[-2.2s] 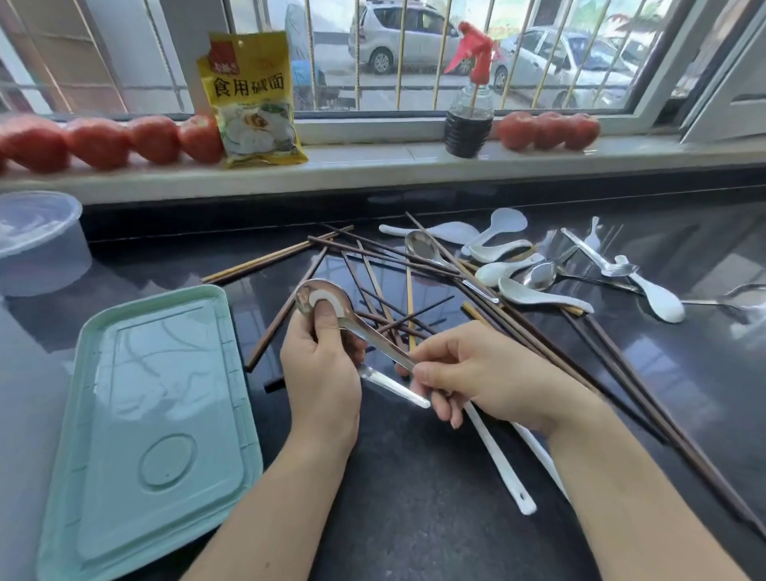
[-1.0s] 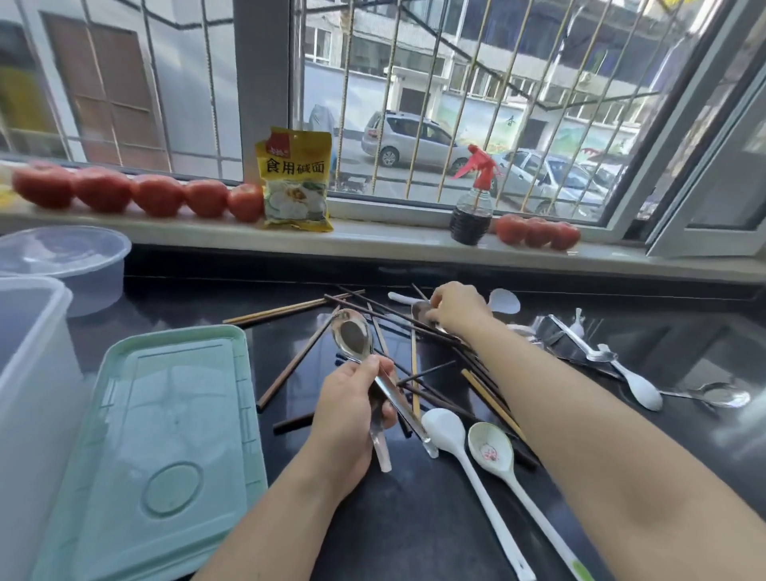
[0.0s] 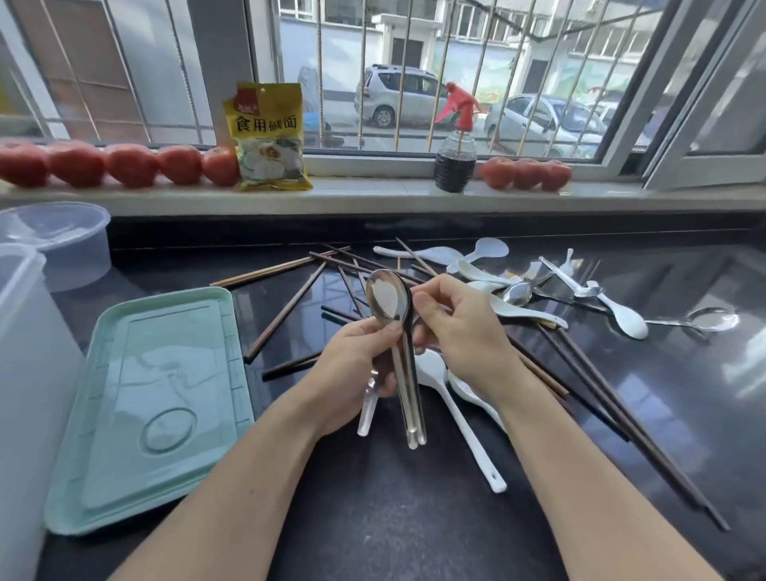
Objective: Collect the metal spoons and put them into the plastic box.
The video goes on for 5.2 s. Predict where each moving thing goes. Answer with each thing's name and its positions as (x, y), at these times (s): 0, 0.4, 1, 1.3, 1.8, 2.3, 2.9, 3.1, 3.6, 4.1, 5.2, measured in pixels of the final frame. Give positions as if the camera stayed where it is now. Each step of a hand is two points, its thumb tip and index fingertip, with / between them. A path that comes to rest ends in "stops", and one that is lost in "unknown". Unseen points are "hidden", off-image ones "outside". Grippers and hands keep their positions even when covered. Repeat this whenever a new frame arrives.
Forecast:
bunch of metal spoons: (399, 353) (394, 353) (421, 374) (420, 374) (422, 379) (406, 368) (399, 375) (402, 370) (405, 393) (382, 365) (374, 352)
metal spoon: (685, 321) (685, 321) (685, 321) (685, 321) (705, 330) (465, 279) (404, 342) hidden hidden hidden hidden
left hand: (404, 326)/(417, 336) (401, 326)/(412, 336) (429, 318)/(447, 345) (432, 326)/(436, 351) (431, 332)/(442, 354) (406, 304)/(410, 337) (393, 314)/(414, 331) (395, 320)/(417, 337) (415, 329)/(436, 347) (377, 312)/(396, 332) (352, 310)/(361, 310)
right hand: (417, 296)/(413, 305) (407, 314)/(397, 307) (419, 297)/(414, 305) (588, 288)/(573, 285) (703, 347)/(714, 327) (476, 308)/(463, 283) (394, 325)/(395, 327) (396, 324)/(419, 305) (413, 312)/(400, 323) (556, 289)/(534, 270) (391, 319)/(369, 301)

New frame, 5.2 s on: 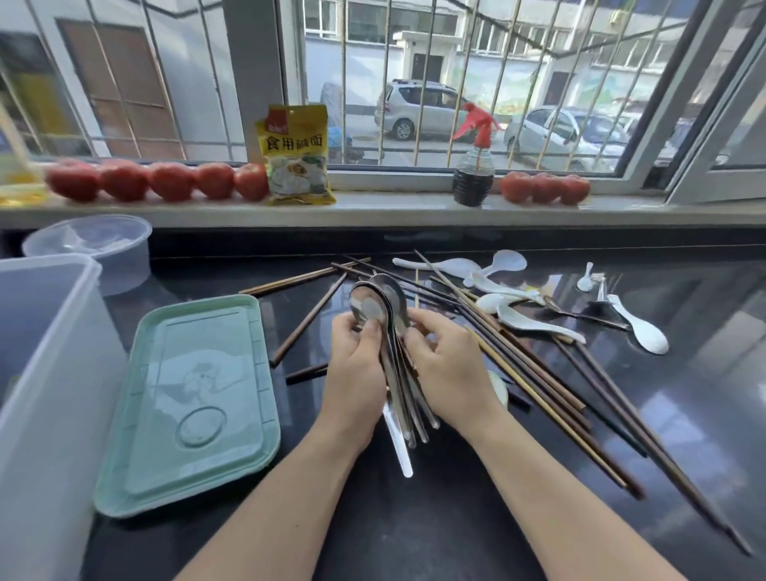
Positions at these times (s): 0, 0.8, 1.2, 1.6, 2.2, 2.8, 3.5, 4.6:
bunch of metal spoons: (393, 359) (369, 351) (372, 334) (383, 326) (367, 367) (383, 377) (400, 409) (401, 410)
small metal spoon: (601, 294) (601, 294) (601, 294) (601, 294) (601, 294) (601, 294) (600, 284) (396, 352)
left hand: (372, 319)/(381, 320) (339, 302)/(352, 318) (346, 302)/(352, 319) (358, 296)/(369, 311) (325, 297)/(335, 265) (364, 314)/(366, 298) (389, 310)/(402, 326) (387, 308)/(406, 323)
right hand: (409, 328)/(388, 311) (381, 360)/(379, 364) (397, 348)/(381, 369) (396, 340)/(389, 365) (379, 351)/(363, 393) (380, 372)/(376, 404) (609, 274)/(602, 270) (404, 316)/(389, 320)

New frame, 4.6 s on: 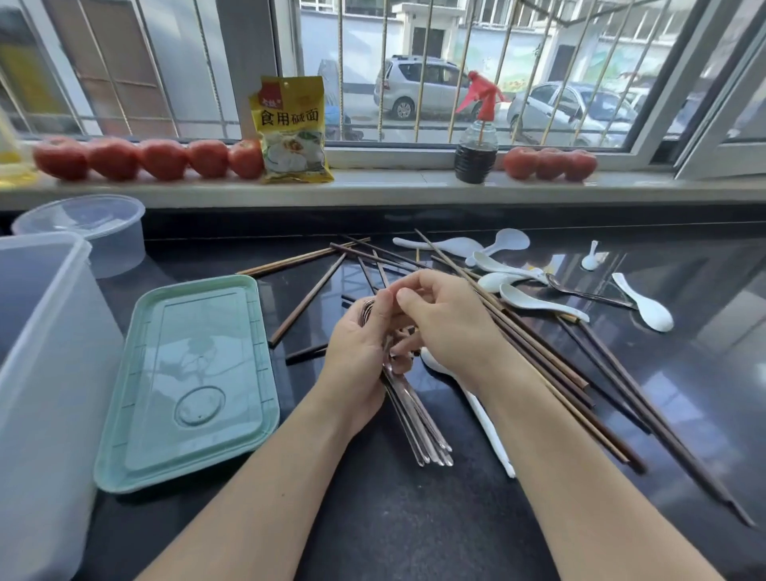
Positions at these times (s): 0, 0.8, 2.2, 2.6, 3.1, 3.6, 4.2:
bunch of metal spoons: (401, 389) (358, 366) (376, 362) (346, 309) outside outside outside
long metal spoon: (580, 294) (580, 294) (524, 241) hidden hidden hidden hidden
left hand: (386, 287)/(406, 302) (315, 272)/(321, 289) (362, 290)/(374, 283) (351, 245)/(359, 240) outside outside outside
right hand: (404, 294)/(388, 299) (361, 362)/(361, 394) (519, 252)/(516, 253) (376, 304)/(362, 320) outside outside outside

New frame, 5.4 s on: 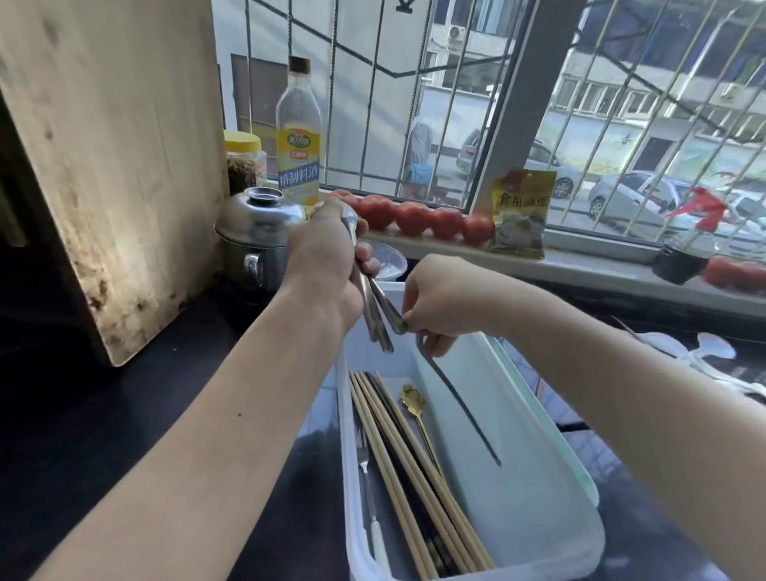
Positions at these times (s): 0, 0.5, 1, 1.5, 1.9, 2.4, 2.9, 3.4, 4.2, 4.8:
bunch of metal spoons: (365, 285) (366, 286) (395, 291) (397, 293) (356, 282) (346, 275) (350, 274) (355, 278) (356, 277) (392, 283)
small gold spoon: (421, 425) (421, 425) (421, 425) (421, 425) (421, 425) (421, 425) hidden hidden (399, 392) (404, 387)
left hand: (342, 208)/(355, 208) (356, 203)/(368, 215) (410, 215)/(429, 233) (403, 216)/(431, 235) (329, 190)/(334, 206) (315, 187)/(319, 201) (321, 191)/(325, 201) (326, 189)/(332, 204) (333, 194)/(337, 205) (394, 228)/(398, 223)
right hand: (405, 322)/(411, 330) (406, 357)/(417, 359) (417, 202)/(420, 229) (449, 210)/(443, 215) (404, 318)/(417, 338) (410, 340)/(402, 343) (423, 344)/(426, 354) (418, 385)/(431, 386) (412, 359)/(426, 364) (447, 190)/(443, 214)

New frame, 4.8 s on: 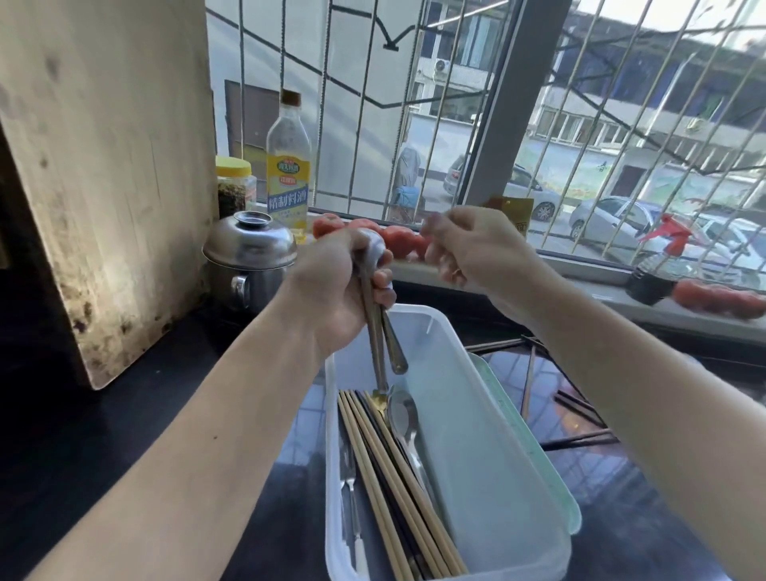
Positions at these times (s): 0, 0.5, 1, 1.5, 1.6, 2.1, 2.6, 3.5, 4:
bunch of metal spoons: (373, 305) (390, 311) (356, 307) (382, 309) (384, 310) (386, 316) (394, 308) (376, 303) (392, 309)
left hand: (375, 253)/(379, 250) (404, 245)/(423, 254) (347, 249)/(349, 245) (406, 256)/(418, 258) (415, 259)/(425, 262) (417, 269)/(431, 271) (394, 244)/(418, 249) (396, 262)/(408, 259) (405, 250)/(430, 257)
right hand: (425, 219)/(422, 240) (413, 238)/(406, 232) (393, 373)/(406, 385) (407, 244)/(405, 255) (402, 247)/(403, 256) (400, 251)/(400, 267) (437, 230)/(434, 222) (418, 236)/(417, 253) (424, 241)/(423, 229)

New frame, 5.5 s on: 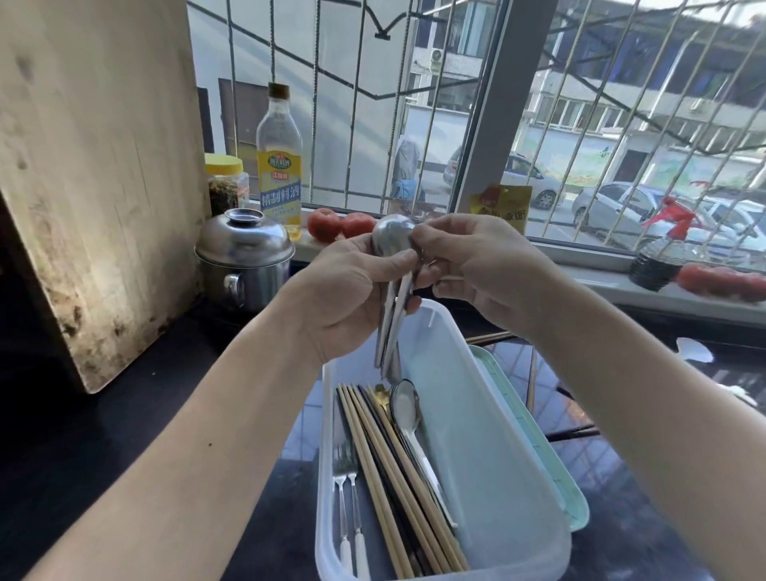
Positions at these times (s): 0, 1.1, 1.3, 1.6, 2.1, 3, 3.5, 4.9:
bunch of metal spoons: (393, 294) (377, 298) (396, 299) (395, 296) (344, 301) (400, 309) (352, 292) (428, 458)
left hand: (418, 257)/(435, 242) (390, 248)/(410, 251) (423, 259)/(441, 255) (405, 244)/(422, 240) (349, 233)/(355, 233) (416, 238)/(436, 256) (350, 240)/(361, 229) (404, 246)/(407, 236)
right hand: (410, 231)/(409, 240) (426, 233)/(425, 253) (417, 245)/(411, 265) (443, 226)/(433, 228) (396, 360)/(416, 365) (468, 218)/(448, 221) (401, 371)/(412, 376) (423, 354)/(414, 362)

